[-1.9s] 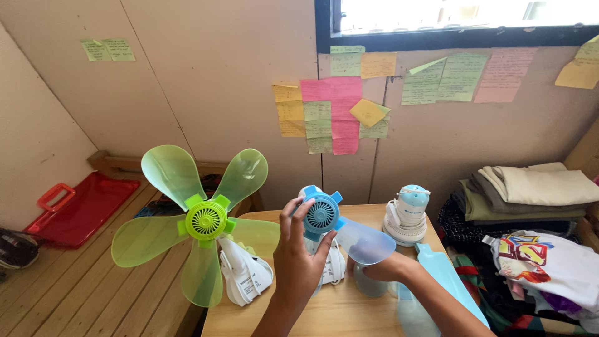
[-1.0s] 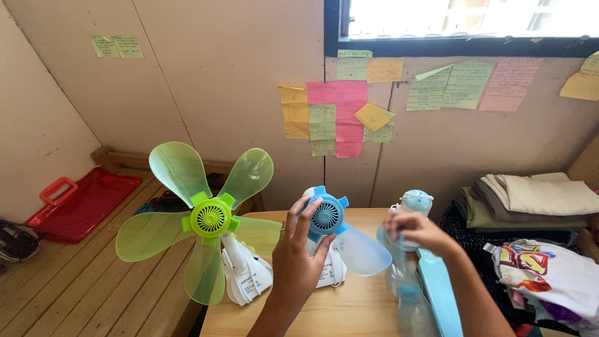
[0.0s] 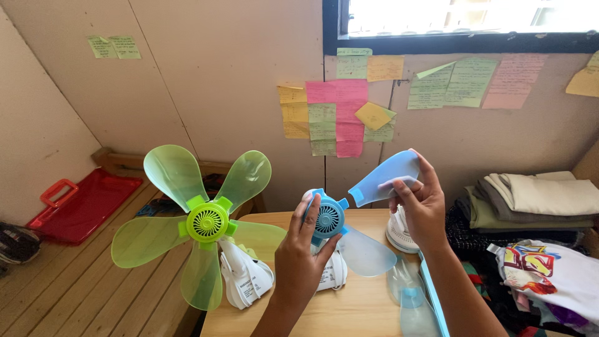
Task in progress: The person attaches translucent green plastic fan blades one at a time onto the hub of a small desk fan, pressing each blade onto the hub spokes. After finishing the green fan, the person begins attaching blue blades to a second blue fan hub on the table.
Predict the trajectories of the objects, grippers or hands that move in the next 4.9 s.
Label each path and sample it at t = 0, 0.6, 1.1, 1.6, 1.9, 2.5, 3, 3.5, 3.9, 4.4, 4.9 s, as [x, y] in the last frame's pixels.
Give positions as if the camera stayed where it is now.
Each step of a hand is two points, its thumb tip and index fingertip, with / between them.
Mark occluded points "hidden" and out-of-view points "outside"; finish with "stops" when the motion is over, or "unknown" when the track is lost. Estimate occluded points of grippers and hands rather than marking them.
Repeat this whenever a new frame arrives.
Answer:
translucent blue fan blade: [387, 178] [381, 182] [379, 186] [379, 188] [379, 185] [379, 190] stops
right hand: [397, 182]/[411, 152] [392, 185]/[403, 156] [391, 190]/[401, 165] [389, 192]/[399, 169] [388, 188]/[402, 152] [402, 185]/[404, 165] [402, 189]/[404, 169] [401, 186]/[403, 167] [402, 186]/[403, 167] [401, 190]/[403, 170] [399, 190]/[401, 171]

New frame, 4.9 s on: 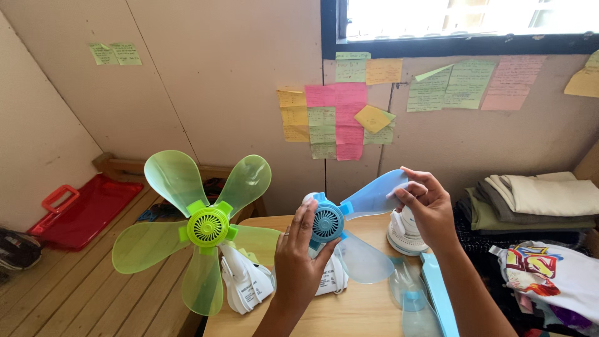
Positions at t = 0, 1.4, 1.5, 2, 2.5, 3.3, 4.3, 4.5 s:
translucent blue fan blade: [377, 195] [375, 194] [375, 194] [374, 194] [376, 197] [374, 198] [365, 255] [365, 255]
left hand: [338, 241]/[311, 202] [338, 239]/[310, 201] [338, 239]/[310, 201] [337, 241]/[310, 202] [339, 240]/[311, 200] [339, 240]/[313, 200] [337, 241]/[324, 201] [337, 242]/[326, 202]
right hand: [400, 193]/[401, 173] [398, 190]/[399, 171] [398, 190]/[398, 171] [398, 190]/[395, 171] [399, 190]/[397, 185] [395, 192]/[393, 189] [391, 292]/[377, 274] [403, 282]/[387, 284]

